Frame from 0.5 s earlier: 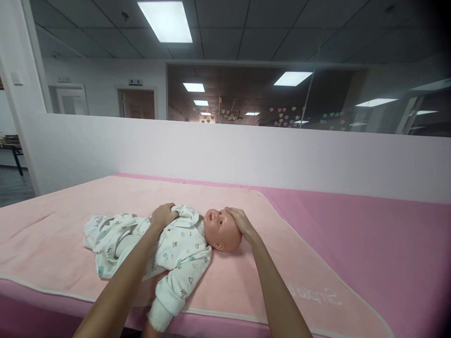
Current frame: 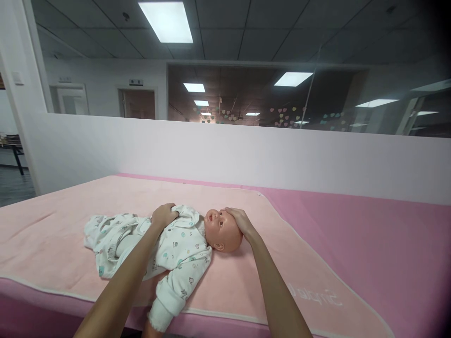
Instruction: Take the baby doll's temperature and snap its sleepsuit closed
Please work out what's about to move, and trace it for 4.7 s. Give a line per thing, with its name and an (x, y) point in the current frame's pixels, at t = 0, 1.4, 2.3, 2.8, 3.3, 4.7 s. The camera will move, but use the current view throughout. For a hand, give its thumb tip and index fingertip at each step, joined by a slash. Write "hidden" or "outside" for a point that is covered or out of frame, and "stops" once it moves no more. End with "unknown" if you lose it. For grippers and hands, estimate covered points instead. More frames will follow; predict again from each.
glass thermometer with blue end: hidden hidden (191, 162) (192, 160) (227, 265) (233, 267)
left hand: (175, 213)/(176, 208) (186, 206)/(189, 206) (187, 208)/(190, 206) (188, 209)/(191, 209) (189, 212)/(192, 210) (189, 218)/(193, 216)
right hand: (225, 208)/(221, 212) (196, 210)/(197, 213) (228, 163)/(228, 161) (234, 161)/(233, 160) (249, 250)/(247, 252) (192, 223)/(186, 215)

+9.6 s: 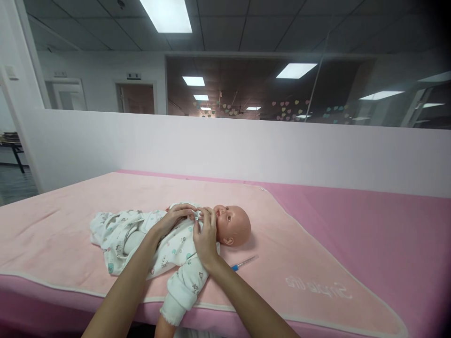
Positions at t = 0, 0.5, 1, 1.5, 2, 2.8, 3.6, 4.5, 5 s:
left hand: (192, 211)/(197, 210) (186, 207)/(189, 209) (181, 233)/(185, 222) (180, 231)/(184, 225) (181, 229)/(185, 227) (182, 225)/(182, 218) (181, 231)/(178, 221) (178, 226)/(180, 219) (178, 223)/(178, 221)
right hand: (200, 220)/(197, 208) (190, 224)/(186, 215) (191, 223)/(187, 221) (190, 221)/(188, 224) (192, 221)/(189, 223) (187, 218)/(184, 220) (186, 219)/(183, 222) (181, 226)/(180, 225) (179, 223)/(181, 223)

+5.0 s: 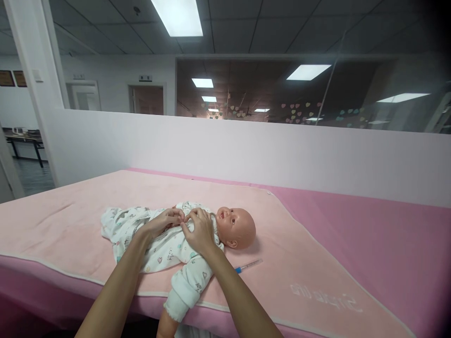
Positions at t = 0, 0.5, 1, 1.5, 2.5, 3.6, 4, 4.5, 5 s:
glass thermometer with blue end: (247, 267) (247, 267) (247, 267) (247, 267) (247, 267) (247, 267) (241, 273) (246, 211) (275, 157)
white patterned sleepsuit: (173, 246) (173, 245) (167, 247) (163, 247) (164, 247) (177, 245) stops
left hand: (184, 222)/(184, 220) (171, 218)/(172, 219) (166, 234)/(168, 223) (168, 230)/(170, 223) (166, 224)/(170, 215) (167, 220)/(169, 219) (199, 207)/(198, 210) (202, 209)/(204, 214) (205, 215)/(207, 215)
right hand: (185, 223)/(186, 222) (182, 223)/(183, 225) (172, 228)/(170, 226) (171, 227)/(171, 227) (168, 230)/(168, 228) (186, 246)/(180, 243) (260, 270)/(253, 267) (267, 187)/(284, 208) (265, 164)/(287, 186)

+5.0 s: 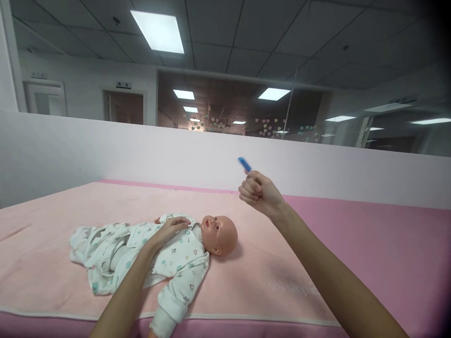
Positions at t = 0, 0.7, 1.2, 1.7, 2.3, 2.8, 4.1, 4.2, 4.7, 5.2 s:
glass thermometer with blue end: (248, 170) (239, 184) (250, 179) (236, 213) (243, 191) (229, 204) (240, 210) (245, 210) (244, 210) (228, 270)
right hand: (241, 176)/(259, 194) (244, 188)/(261, 199) (244, 188)/(263, 198) (244, 190)/(262, 200) (247, 188)/(261, 202) (243, 192)/(258, 206) (245, 190)/(266, 205) (247, 186)/(266, 203) (250, 187)/(269, 201) (241, 250)/(246, 264)

